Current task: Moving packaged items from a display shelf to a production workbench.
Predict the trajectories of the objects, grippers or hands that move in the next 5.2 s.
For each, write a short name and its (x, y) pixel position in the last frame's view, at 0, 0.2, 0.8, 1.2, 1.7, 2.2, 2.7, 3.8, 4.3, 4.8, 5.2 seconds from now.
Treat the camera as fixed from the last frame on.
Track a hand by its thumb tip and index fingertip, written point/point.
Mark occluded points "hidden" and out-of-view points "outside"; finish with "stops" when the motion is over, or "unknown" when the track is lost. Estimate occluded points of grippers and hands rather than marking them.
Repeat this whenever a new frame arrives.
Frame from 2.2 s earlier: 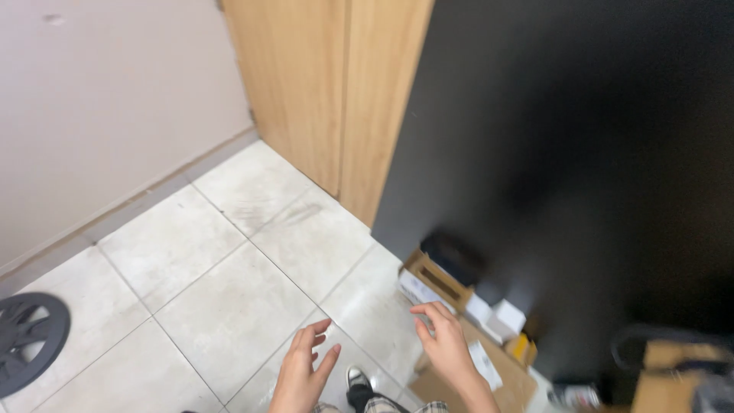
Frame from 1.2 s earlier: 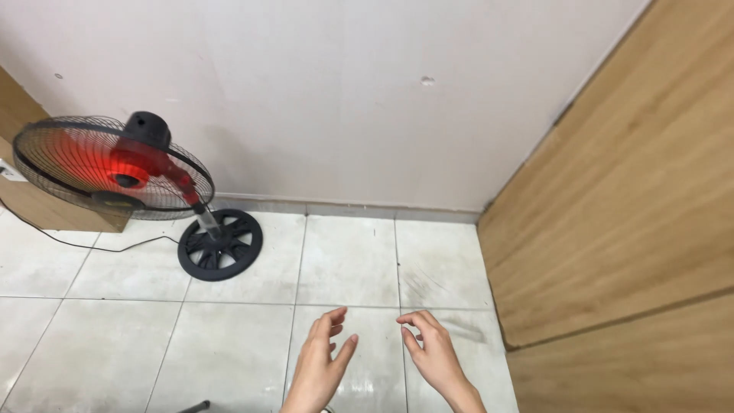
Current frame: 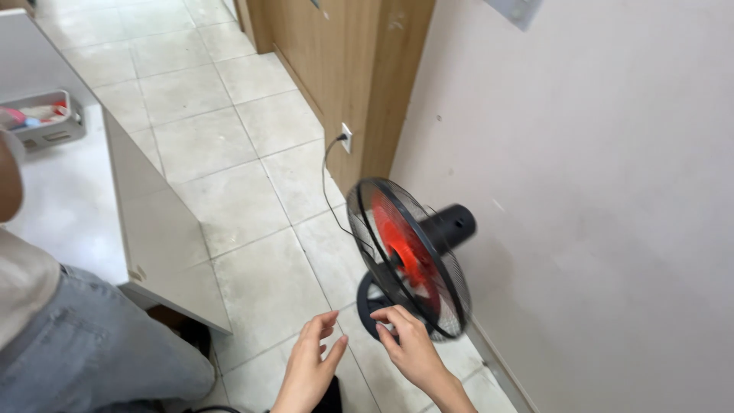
left hand: (345, 339)/(335, 314) (352, 266)/(341, 245) (335, 113)/(324, 109) (296, 70)/(288, 69) (219, 14)/(215, 16) outside outside outside outside outside outside
right hand: (378, 326)/(374, 318) (375, 255)/(372, 248) (358, 87)/(355, 86) (315, 45)/(313, 45) outside outside outside outside outside outside outside

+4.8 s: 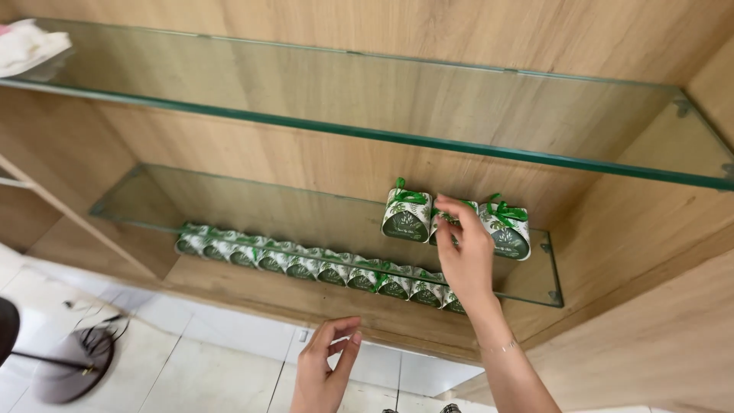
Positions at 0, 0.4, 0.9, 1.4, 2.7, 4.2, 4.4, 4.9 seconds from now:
green and white gift box with ribbon: (406, 216) (380, 206) (381, 284) (427, 355) outside outside outside hidden
left hand: (356, 337)/(356, 321) (338, 320)/(339, 305) (358, 322)/(339, 247) (407, 372)/(413, 308) outside outside outside unknown
right hand: (439, 220)/(438, 204) (395, 202)/(394, 186) (409, 272)/(412, 258) (483, 340)/(480, 326) outside unknown

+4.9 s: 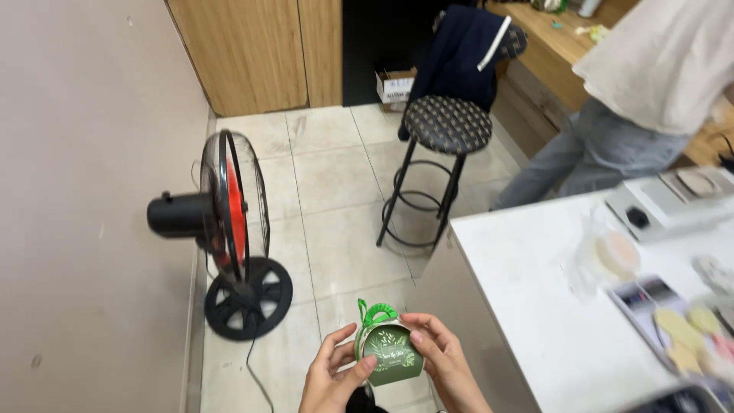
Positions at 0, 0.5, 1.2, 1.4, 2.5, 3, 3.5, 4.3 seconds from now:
green and white gift box with ribbon: (388, 349) (364, 192) (347, 75) (354, 57) outside outside outside (632, 7)
left hand: (372, 360)/(355, 329) (352, 197)/(343, 190) (341, 79)/(338, 79) (348, 64)/(344, 67) outside/(408, 2) (452, 6)/(462, 16) outside/(540, 12) (617, 9)/(638, 15)
right hand: (414, 333)/(402, 320) (381, 175)/(375, 175) (358, 60)/(361, 62) (363, 37)/(367, 42) outside outside outside (644, 2)/(645, 4)

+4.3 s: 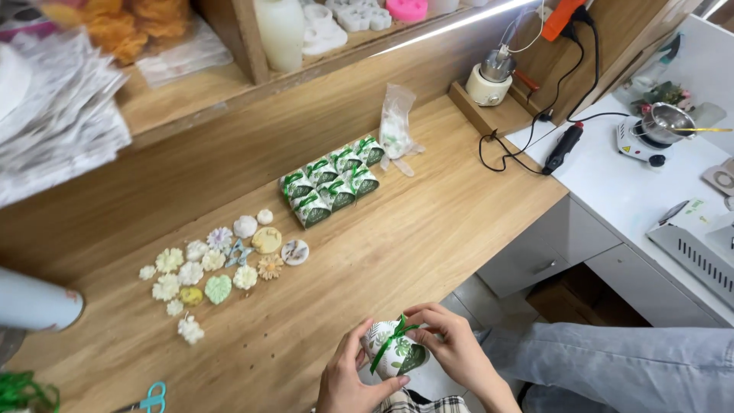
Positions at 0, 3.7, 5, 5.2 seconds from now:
left hand: (404, 381)/(368, 317) outside outside outside
right hand: (411, 334)/(408, 329) outside outside outside

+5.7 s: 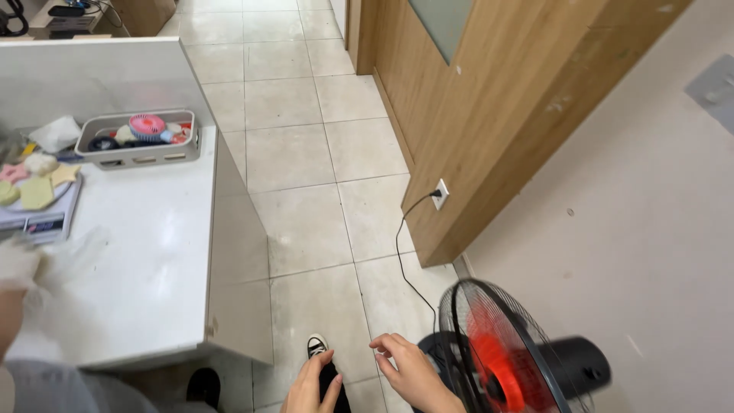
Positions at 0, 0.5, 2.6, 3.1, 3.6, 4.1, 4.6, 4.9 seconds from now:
left hand: (337, 378)/(329, 351) (330, 176)/(324, 169) unknown
right hand: (377, 354)/(374, 347) (360, 179)/(359, 179) outside outside outside outside outside outside

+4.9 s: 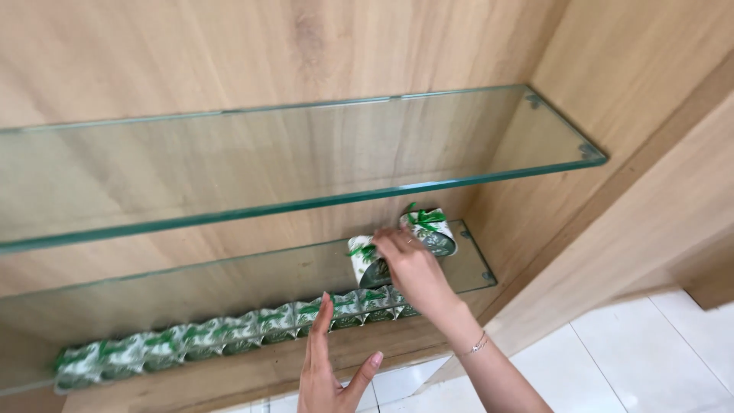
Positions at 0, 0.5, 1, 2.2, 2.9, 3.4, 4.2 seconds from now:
green and white gift box with ribbon: (370, 262) (377, 299) (396, 325) outside outside outside outside
left hand: (378, 356)/(324, 301) (387, 330)/(340, 257) (398, 353)/(376, 290) outside/(522, 378) outside outside outside
right hand: (391, 254)/(377, 239) (385, 272)/(378, 259) (442, 320)/(411, 283) outside outside outside outside

